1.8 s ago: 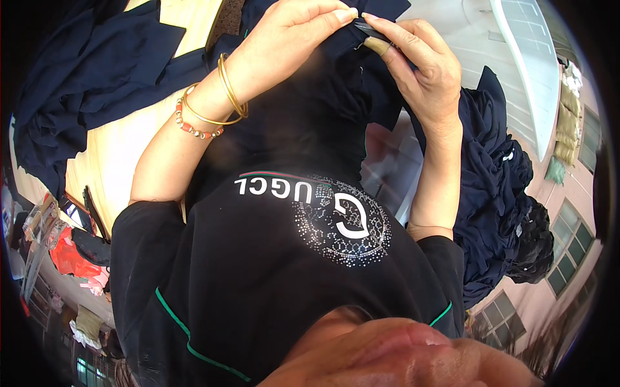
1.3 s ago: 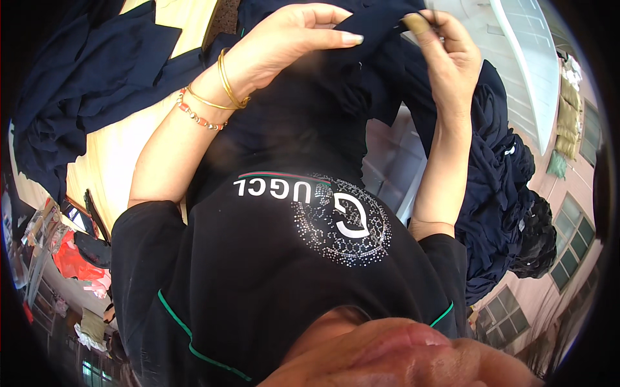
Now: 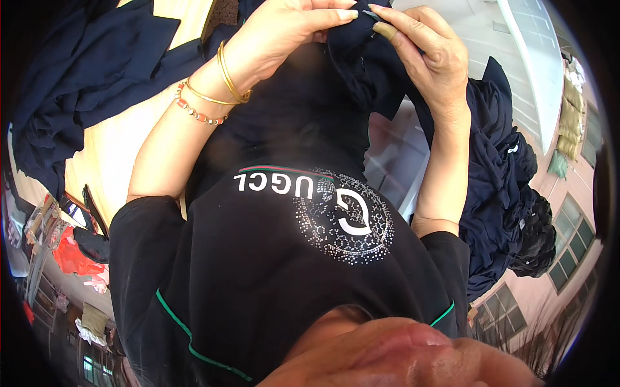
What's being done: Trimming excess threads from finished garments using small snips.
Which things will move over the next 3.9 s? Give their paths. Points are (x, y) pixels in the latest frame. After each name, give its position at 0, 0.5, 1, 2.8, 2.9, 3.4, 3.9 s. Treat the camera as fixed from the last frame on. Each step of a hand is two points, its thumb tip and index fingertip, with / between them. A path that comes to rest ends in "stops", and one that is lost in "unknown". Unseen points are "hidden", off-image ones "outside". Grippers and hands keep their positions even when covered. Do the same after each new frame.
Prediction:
small thread snips: (382, 19) (424, 28) hidden hidden hidden hidden hidden
navy long-sleeved garment: (354, 58) (353, 67) (356, 54) (310, 75) (310, 75) (340, 47) (303, 79)
left hand: (349, 11)/(361, 16) (363, 33)/(369, 29) (341, 18)/(357, 11) unknown
right hand: (379, 28)/(379, 6) (388, 10)/(389, 15) (419, 10)/(422, 2) (499, 16)/(501, 3) (501, 15)/(503, 3) (493, 11)/outside outside

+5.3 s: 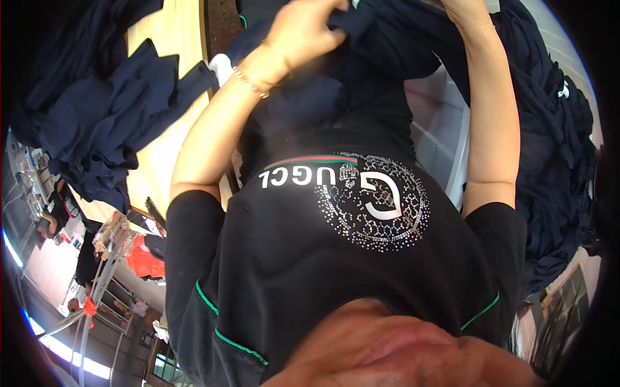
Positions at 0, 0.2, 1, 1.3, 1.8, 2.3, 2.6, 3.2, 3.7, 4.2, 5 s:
navy long-sleeved garment: (339, 63) (298, 46) (245, 38) (271, 34) (343, 41) (297, 49) (325, 62) (339, 52) (317, 12) (301, 26) (293, 29)
left hand: (336, 24)/(339, 7) outside unknown

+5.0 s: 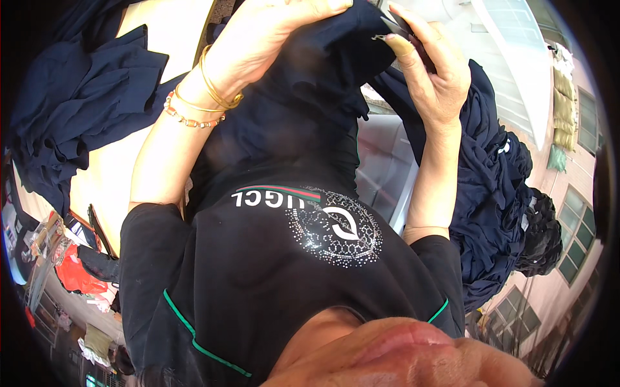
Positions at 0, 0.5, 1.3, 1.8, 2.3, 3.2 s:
small thread snips: (405, 32) (465, 43) (389, 36) (388, 31) (436, 34) (363, 32)
navy long-sleeved garment: (310, 77) (318, 78) (314, 82) (309, 86) (300, 81) (299, 91)
left hand: outside (349, 21)/(361, 22) (349, 20)/(365, 28) (348, 22)/(361, 28) (331, 24)/(341, 30) (329, 23)/(344, 26)
right hand: (388, 36)/(394, 7) (438, 42)/(439, 32) (377, 46)/(379, 16) (375, 40)/(373, 17) (412, 22)/(414, 18) (360, 39)/(362, 18)

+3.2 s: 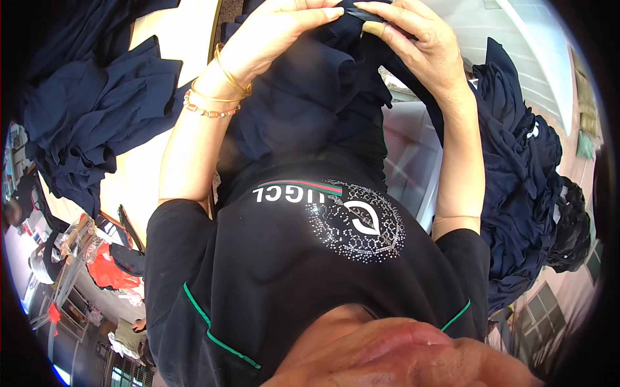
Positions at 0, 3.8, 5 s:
navy long-sleeved garment: (315, 82) (263, 71) (329, 62)
left hand: (334, 12)/(350, 13) outside (305, 65)/(306, 48)
right hand: (369, 24)/(366, 3) outside outside

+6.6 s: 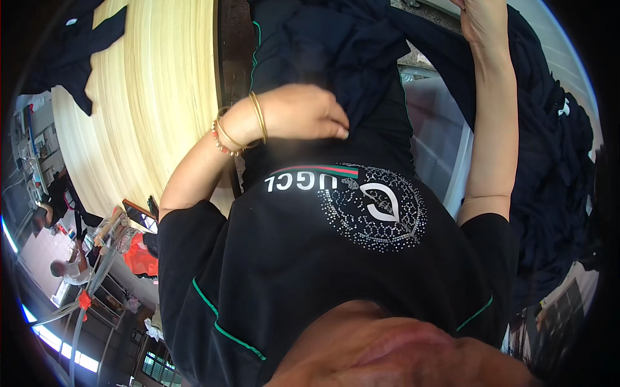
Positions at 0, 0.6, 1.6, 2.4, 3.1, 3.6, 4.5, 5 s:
navy long-sleeved garment: (344, 63) (344, 69) (350, 74) (350, 9) (331, 39) (324, 42) (328, 41) (338, 44)
left hand: (340, 134)/(342, 125) (327, 27)/(330, 10) (325, 28)/(317, 29) outside (276, 9)/outside outside (280, 1)/outside (299, 18)/(309, 5)
right hand: outside outside outside outside outside (353, 7)/outside (355, 9)/outside outside

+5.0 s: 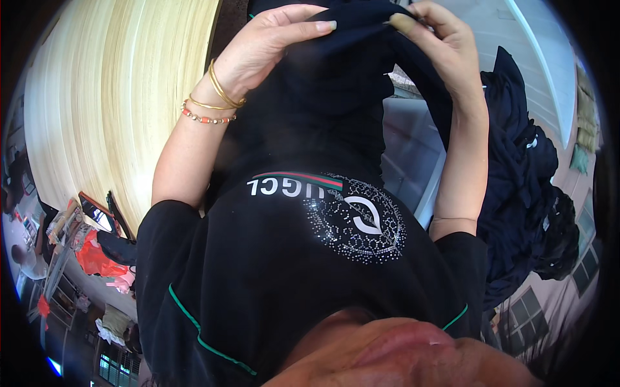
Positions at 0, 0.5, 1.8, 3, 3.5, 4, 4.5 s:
small thread snips: (424, 22) (376, 24) (444, 15) (361, 25) (503, 13) outside (539, 87)
navy long-sleeved garment: (339, 58) (332, 64) (343, 69) (336, 76) (123, 28) (88, 35) (96, 11)
left hand: (308, 23)/(318, 12) (314, 21)/(327, 13) (324, 39)/(331, 25) (332, 37)/(341, 25) unknown
right hand: (393, 21)/(403, 25) (370, 35)/(359, 5) (416, 6)/(421, 12) (372, 35)/(363, 14) (493, 17)/(503, 4) outside (524, 85)/(541, 78)

